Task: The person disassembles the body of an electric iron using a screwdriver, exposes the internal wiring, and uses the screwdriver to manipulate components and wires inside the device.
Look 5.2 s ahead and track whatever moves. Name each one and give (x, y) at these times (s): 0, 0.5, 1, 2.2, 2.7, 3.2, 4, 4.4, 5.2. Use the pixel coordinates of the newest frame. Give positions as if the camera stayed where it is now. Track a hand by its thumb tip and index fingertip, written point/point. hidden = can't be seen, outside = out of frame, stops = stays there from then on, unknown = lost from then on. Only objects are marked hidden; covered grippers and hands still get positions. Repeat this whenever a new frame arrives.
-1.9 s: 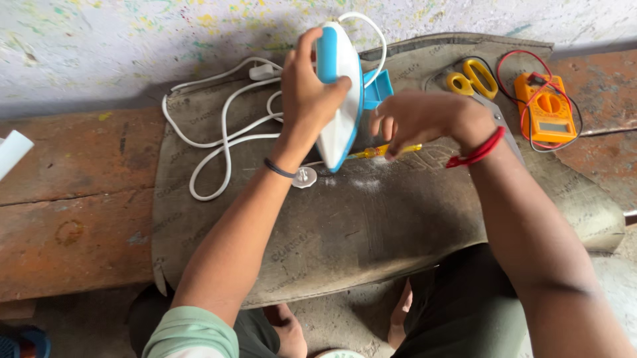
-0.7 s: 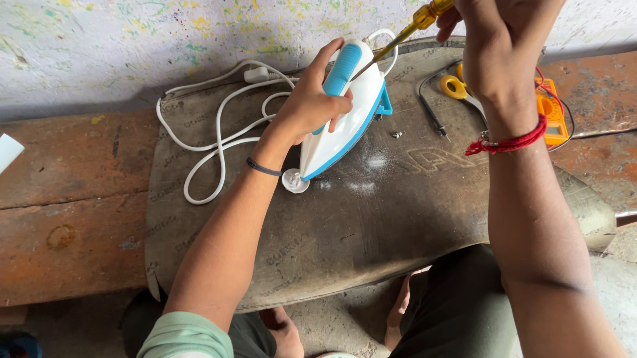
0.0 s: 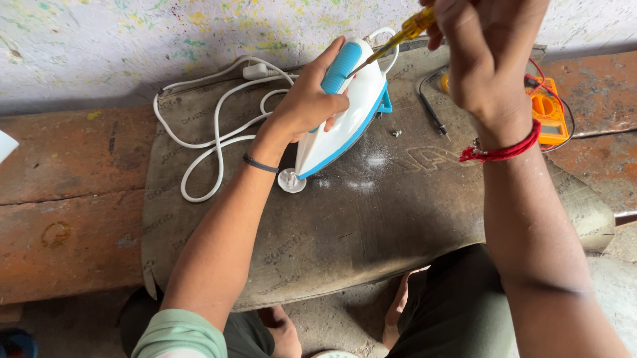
white and blue electric iron: (339, 110) (341, 111) (334, 134) (339, 139) (338, 139) (342, 140) stops
yellow screwdriver: (406, 33) (445, 61) (490, 44) (464, 52) (462, 53) (446, 71) (448, 70) (452, 69) (462, 64)
blue ribbed handle cover: (338, 72) (336, 68) (343, 102) (356, 109) (351, 112) (356, 110) stops
left hand: (343, 105)/(342, 36) (337, 105)/(338, 38) (338, 137)/(371, 73) (353, 142)/(387, 82) (347, 145)/(380, 88) (353, 144)/(386, 83) (356, 144)/(388, 82) (360, 143)/(387, 84) (358, 141)/(385, 87)
right hand: (455, 5)/outside (484, 41)/(530, 27) outside (444, 18)/(449, 6) outside/(525, 11) outside outside outside/(546, 8) outside/(547, 23)

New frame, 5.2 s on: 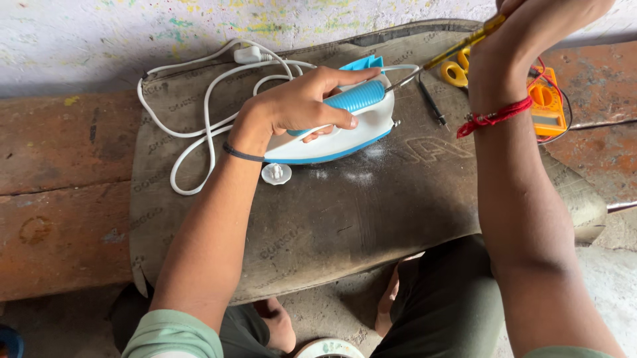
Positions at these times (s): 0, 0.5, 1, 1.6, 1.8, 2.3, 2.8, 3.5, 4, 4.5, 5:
white and blue electric iron: (334, 132) (332, 131) (333, 131) (331, 126) (331, 126) (331, 126) (333, 132) (331, 133) (322, 136) stops
yellow screwdriver: (458, 47) (458, 51) (452, 55) (492, 46) (465, 112) (457, 262) (475, 239) (416, 115) (341, 112) (335, 111) (333, 115)
blue ribbed handle cover: (349, 99) (346, 100) (348, 99) (277, 37) (270, 65) (289, 102) (276, 114) (254, 133) stops
left hand: (350, 129)/(378, 72) (344, 124)/(375, 73) (348, 122)/(381, 71) (290, 32)/(298, 34) (294, 66)/(291, 66) (316, 74)/(309, 73) (331, 122)/(349, 115) (334, 129)/(352, 117) (331, 122)/(349, 119) stops
right hand: outside/(547, 3) outside outside outside outside/(599, 17) outside/(561, 68) (607, 57)/(544, 74) (536, 59)/(497, 49) (374, 89)/(392, 54) (367, 87)/(386, 54) (363, 92)/(383, 59)

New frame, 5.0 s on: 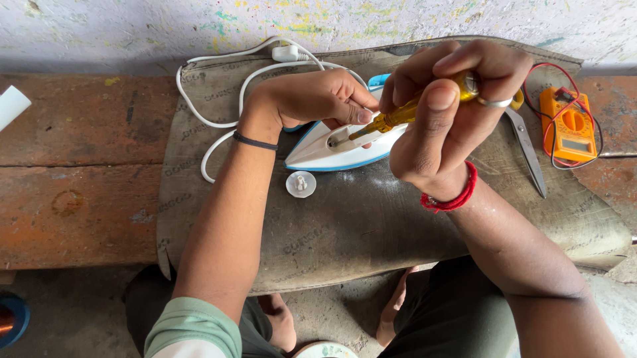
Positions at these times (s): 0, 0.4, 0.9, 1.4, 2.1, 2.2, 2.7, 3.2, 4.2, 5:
white and blue electric iron: (355, 136) (355, 136) (355, 135) (349, 138) (352, 132) (354, 132) (357, 131) (366, 56) (346, 52) (349, 50)
yellow screwdriver: (396, 116) (395, 115) (392, 117) (364, 96) (352, 79) (350, 78) (384, 62) (439, 23) (412, 48) (406, 64)
left hand: (370, 122)/(386, 122) (372, 123)/(386, 126) (370, 122)/(384, 123) (355, 120)/(365, 120) (355, 107)/(360, 104) (353, 110)/(363, 98) (387, 90)/(385, 121) (350, 6)/(364, 25) (341, 10)/(360, 19) (348, 10)/(362, 22)
right hand: (438, 97)/(456, 66) (435, 93)/(453, 63) (429, 98)/(449, 68) (379, 51)/(396, 28) (345, 23)/(359, 20) (343, 24)/(353, 15) outside outside (428, 20)/(448, 8) (439, 51)/(460, 28)

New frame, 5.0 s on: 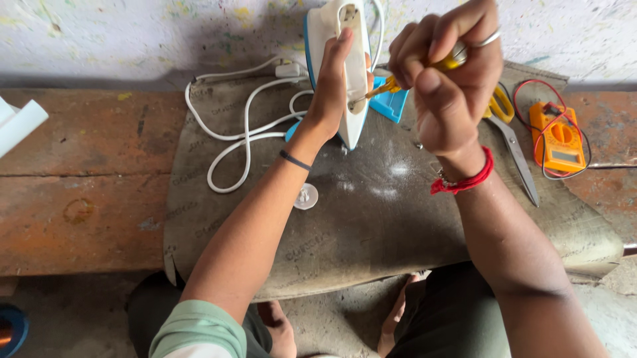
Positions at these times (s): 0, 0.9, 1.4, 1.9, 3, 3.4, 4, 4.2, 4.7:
white and blue electric iron: (346, 70) (349, 69) (344, 65) (349, 67) (358, 69) (357, 71) (348, 66) (358, 68) (363, 70)
yellow screwdriver: (396, 83) (371, 101) (392, 92) (415, 83) (387, 92) (379, 100) (379, 99) (379, 99) (389, 99)
left hand: (344, 34)/(358, 45) (347, 37)/(364, 30) (341, 36)/(363, 28) (355, 39)/(366, 30) (369, 42)/(382, 48) (359, 39)/(373, 32) (353, 33)/(374, 30) (364, 35)/(387, 39) (372, 36)/(389, 44)
right hand: (425, 71)/(443, 52) (433, 53)/(415, 96) (401, 76)/(402, 115) (447, 35)/(429, 78) (441, 35)/(451, 69) (422, 63)/(441, 94) (384, 42)/(372, 33) (408, 37)/(401, 15) (427, 44)/(428, 77)

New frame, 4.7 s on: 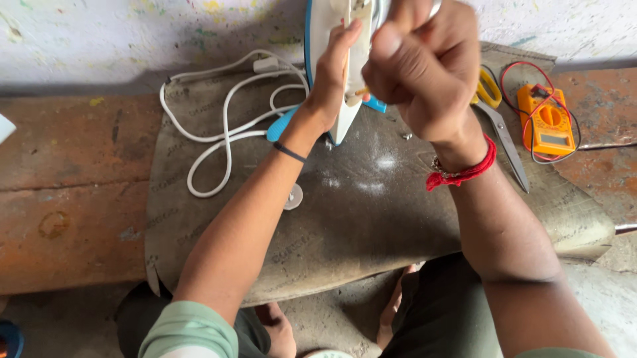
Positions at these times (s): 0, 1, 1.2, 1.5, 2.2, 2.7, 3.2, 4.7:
yellow screwdriver: (363, 92) (378, 77) (371, 83) (366, 86) (370, 86) (362, 88) hidden (421, 113)
left hand: (350, 25)/(369, 32) (352, 13)/(371, 41) (352, 14)/(372, 47) (349, 13)/(387, 25) (351, 24)/(384, 36) (357, 30)/(373, 32) (367, 31)/(376, 34) (367, 63)/(374, 48)
right hand: (396, 31)/(403, 66) outside/(443, 55) outside/(423, 61) outside/(399, 60) outside/(412, 70) (391, 12)/(389, 62) (395, 72)/(412, 104) (388, 36)/(398, 83)

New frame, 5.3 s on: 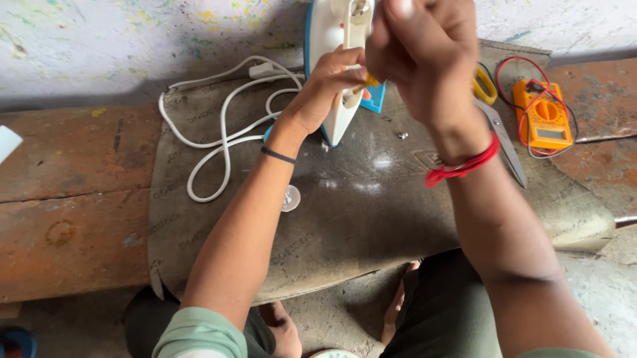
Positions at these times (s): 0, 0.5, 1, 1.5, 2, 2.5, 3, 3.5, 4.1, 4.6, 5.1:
yellow screwdriver: (373, 80) (387, 67) (393, 59) (394, 58) (396, 56) (390, 71) (381, 70) (397, 59) (398, 62) (399, 61) (393, 62)
left hand: (366, 75)/(369, 82) (359, 82)/(364, 86) (366, 91)/(371, 82) (362, 88)/(369, 85) (360, 87)/(367, 89) (362, 95)/(360, 92) (366, 93)/(371, 96) (363, 93)/(363, 90) (364, 89)/(362, 93) (366, 91)/(362, 92) (364, 90)/(358, 97)
right hand: (411, 3)/(404, 48) outside/(401, 27) (385, 6)/(379, 25) (392, 50)/(404, 46) (379, 50)/(401, 36) (397, 77)/(384, 61) (394, 68)/(390, 57) (385, 52)/(418, 43) (387, 54)/(408, 41) (379, 54)/(412, 49) (384, 73)/(395, 44)

